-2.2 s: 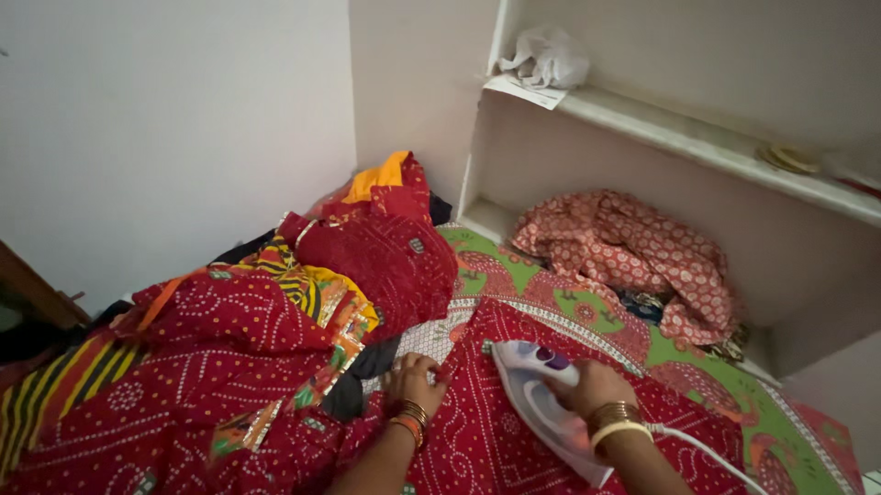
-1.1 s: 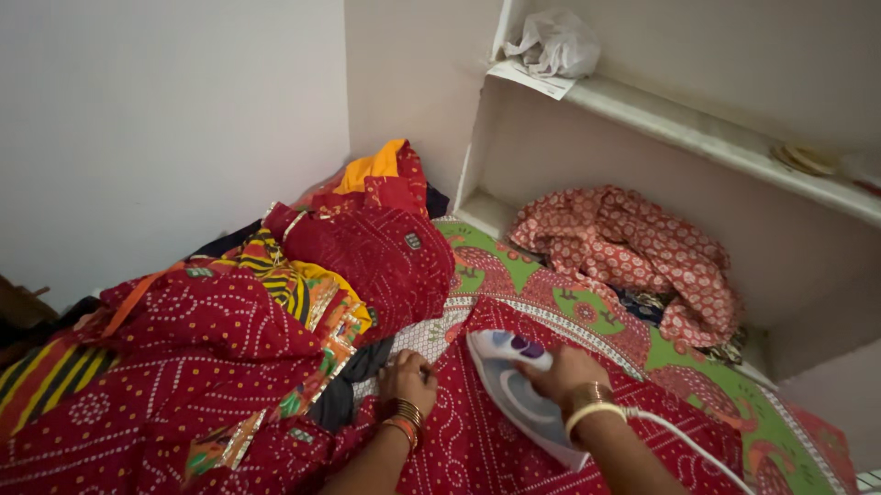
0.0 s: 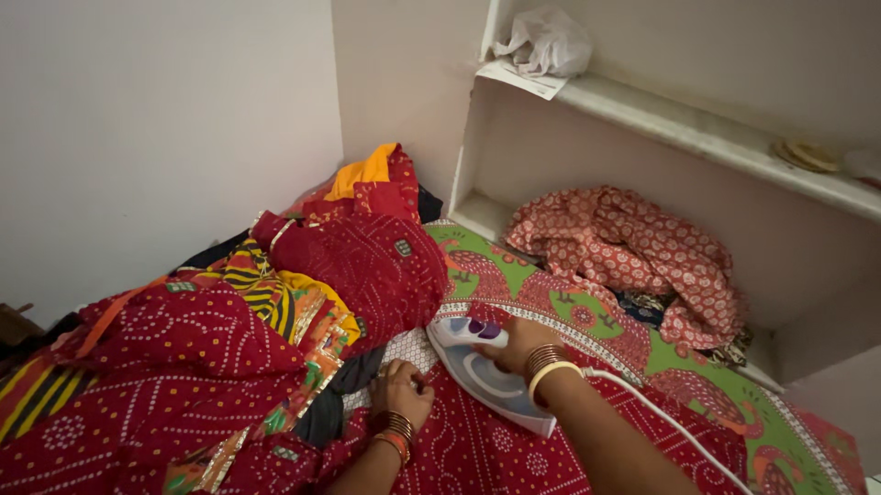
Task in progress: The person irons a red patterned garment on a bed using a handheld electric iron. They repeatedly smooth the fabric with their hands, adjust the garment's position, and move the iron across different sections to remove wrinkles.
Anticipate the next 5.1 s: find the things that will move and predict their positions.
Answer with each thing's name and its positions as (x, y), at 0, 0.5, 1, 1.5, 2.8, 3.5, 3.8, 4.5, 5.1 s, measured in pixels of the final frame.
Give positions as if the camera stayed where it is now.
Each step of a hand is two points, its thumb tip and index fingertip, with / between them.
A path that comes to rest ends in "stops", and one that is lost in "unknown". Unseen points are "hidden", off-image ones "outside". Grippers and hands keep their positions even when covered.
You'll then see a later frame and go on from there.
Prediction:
white and blue electric iron: (490, 367) (491, 365) (500, 444) (563, 441) outside outside (717, 485) (585, 401) (703, 465)
wide red dotted garment: (537, 433) (535, 434) (560, 449) stops
left hand: (426, 386)/(419, 382) (427, 389)/(420, 380) (422, 373)/(410, 346) (509, 407)/(510, 361) (504, 414)/(480, 368) (498, 413)/(472, 364) (497, 411)/(469, 367) stops
right hand: (473, 350)/(507, 350) (471, 343)/(506, 345) (486, 425)/(522, 422) (557, 406)/(593, 411) outside (749, 465)/(779, 479) (722, 438)/(760, 457) (582, 358)/(599, 371) (710, 416)/(748, 425)

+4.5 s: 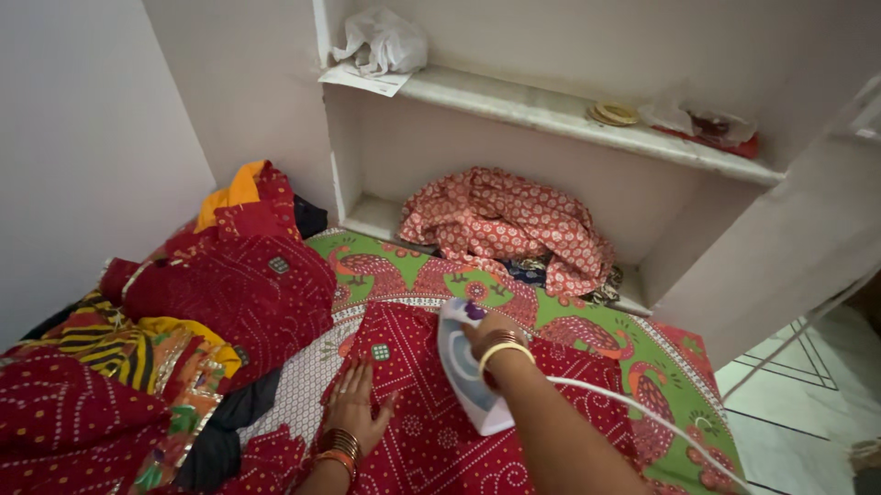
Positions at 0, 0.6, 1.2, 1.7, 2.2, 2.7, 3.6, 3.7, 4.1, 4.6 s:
white and blue electric iron: (474, 363) (586, 391) (425, 362) (424, 350) (562, 390) (432, 478) (425, 341) (454, 343) (586, 388) (619, 467)
left hand: (395, 392)/(365, 359) (396, 391)/(365, 359) (388, 379)/(352, 351) (380, 380)/(348, 352) (357, 398)/(331, 369) (299, 394)/(282, 371) (303, 395)/(286, 374) (306, 396)/(290, 374) (314, 395)/(297, 375) (341, 415)/(313, 381)
right hand: (463, 326)/(482, 333) (585, 348)/(616, 347) (419, 320)/(450, 326) (418, 312)/(447, 313) (556, 348)/(591, 348) (456, 468)/(470, 435) (417, 311)/(441, 300) (449, 310)/(471, 299) (579, 345)/(609, 352) (615, 440)/(639, 425)

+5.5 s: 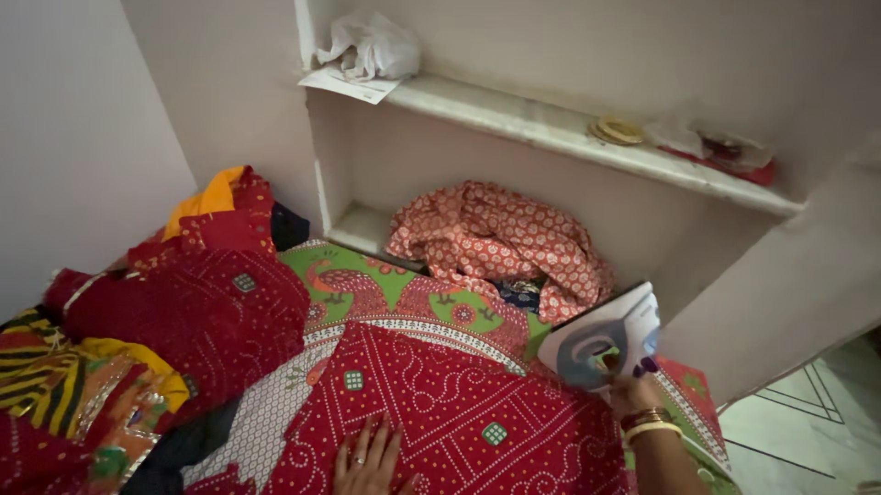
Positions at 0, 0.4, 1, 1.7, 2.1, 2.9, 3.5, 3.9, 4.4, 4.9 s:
wide red dotted garment: (454, 433) (454, 433) outside (454, 482) (455, 468) (464, 446) outside outside outside outside
left hand: (414, 477)/(392, 430) (413, 491)/(392, 438) outside outside (345, 484)/(340, 476) outside/(310, 477) outside unknown
right hand: (614, 374)/(616, 345) (605, 409)/(622, 392) outside outside outside outside outside unknown

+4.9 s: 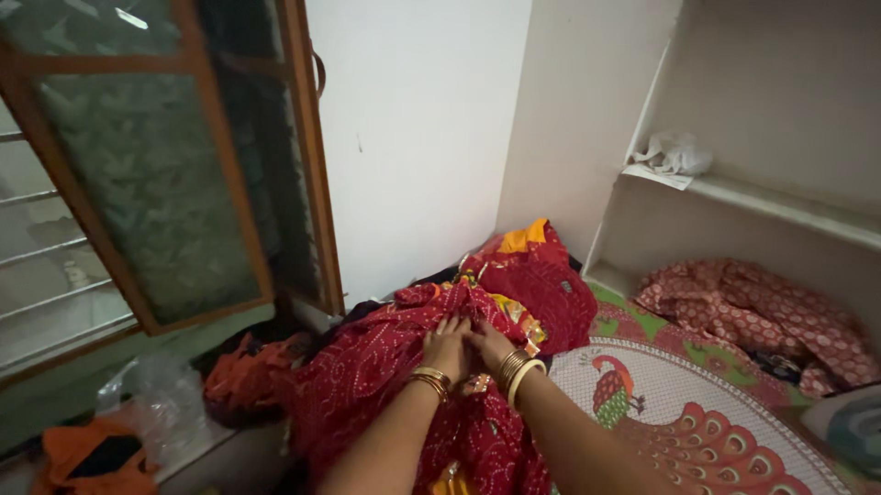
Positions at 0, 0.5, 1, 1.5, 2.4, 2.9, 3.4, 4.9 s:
wide red dotted garment: (392, 371) (383, 364) (375, 366) (387, 352) stops
red dotted blouse with ties: (496, 447) (496, 447) (514, 451) (594, 475) outside outside outside (677, 459)
left hand: (471, 358)/(465, 318) (471, 347)/(469, 314) (475, 353)/(470, 318) (569, 382)/(560, 324) (725, 338)/(738, 342) (615, 461)/(624, 431) (646, 440)/(646, 429) outside/(702, 466)
right hand: (468, 330)/(467, 322) (475, 378)/(476, 360) (505, 451)/(499, 409) (647, 456)/(634, 438) outside outside outside outside

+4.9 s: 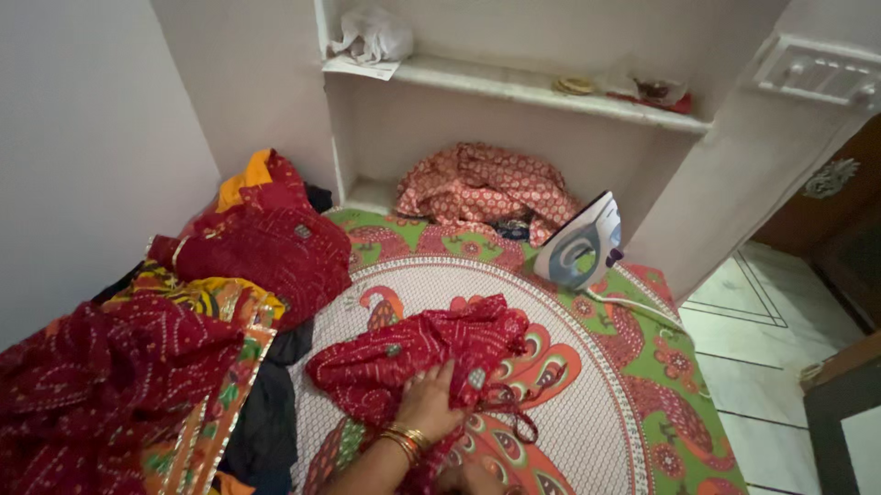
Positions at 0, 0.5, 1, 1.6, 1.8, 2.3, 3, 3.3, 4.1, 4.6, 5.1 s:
red dotted blouse with ties: (427, 364) (433, 373) (467, 373) (512, 213) (431, 306) (425, 325) (410, 323) (419, 320) (421, 286) (477, 239) (485, 139)
left hand: (460, 413)/(446, 360) (452, 486)/(456, 483) (417, 429)/(420, 412) (370, 207)/(390, 176) (348, 363)/(367, 356) (407, 339)/(406, 322) (406, 301)/(391, 285) (403, 284)/(399, 280) (332, 210)/(347, 211) (334, 120)/(357, 135) (395, 81)/(396, 76)
right hand: (444, 480)/(441, 466) (517, 405)/(495, 404) (632, 344)/(624, 328) (732, 253)/(732, 245) (636, 354)/(626, 346) (588, 386)/(589, 382) (555, 369)/(564, 365) (568, 377)/(580, 364) (619, 333)/(618, 331) (740, 278)/(729, 284) (704, 227)/(701, 216)

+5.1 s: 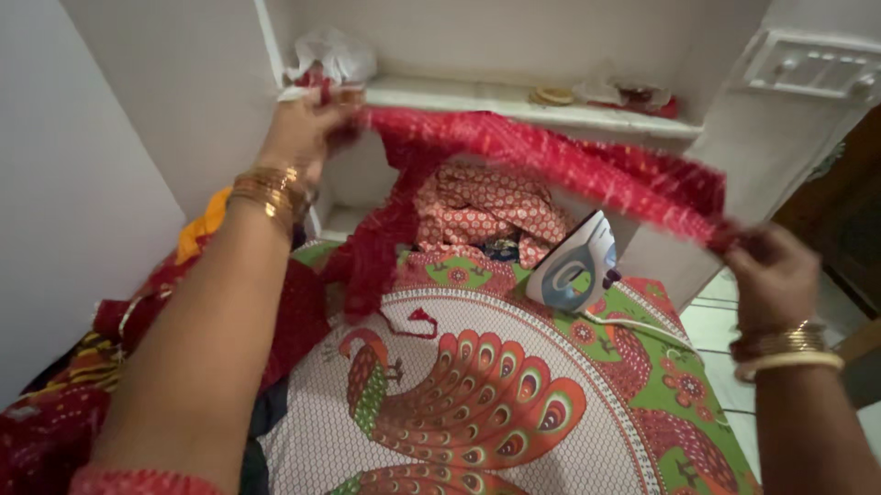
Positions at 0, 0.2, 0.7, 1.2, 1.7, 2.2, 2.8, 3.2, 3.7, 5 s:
white and blue electric iron: (575, 268) (575, 268) (575, 268) (575, 268) (575, 268) (575, 268) (575, 268) (575, 268) (575, 268) (640, 416)
red dotted blouse with ties: (461, 165) (458, 285) (429, 345) (421, 345) (425, 345) (427, 339) stops
left hand: (350, 103)/(352, 97) (358, 293)/(362, 281) (350, 357)/(340, 325) (488, 410)/(495, 393) (507, 411)/(513, 379) (500, 420)/(509, 373) (416, 339)/(417, 314) (509, 409)/(514, 380) (479, 387)/(473, 348) (474, 381)/(476, 349)
right hand: (729, 249)/(725, 236) (633, 373)/(629, 368) (587, 413)/(586, 403) (554, 404)/(557, 387) (574, 388)/(580, 384) (500, 390)/(515, 363) (515, 396)/(545, 363) (516, 395)/(555, 364) (568, 340)/(594, 322) (611, 383)/(622, 400)

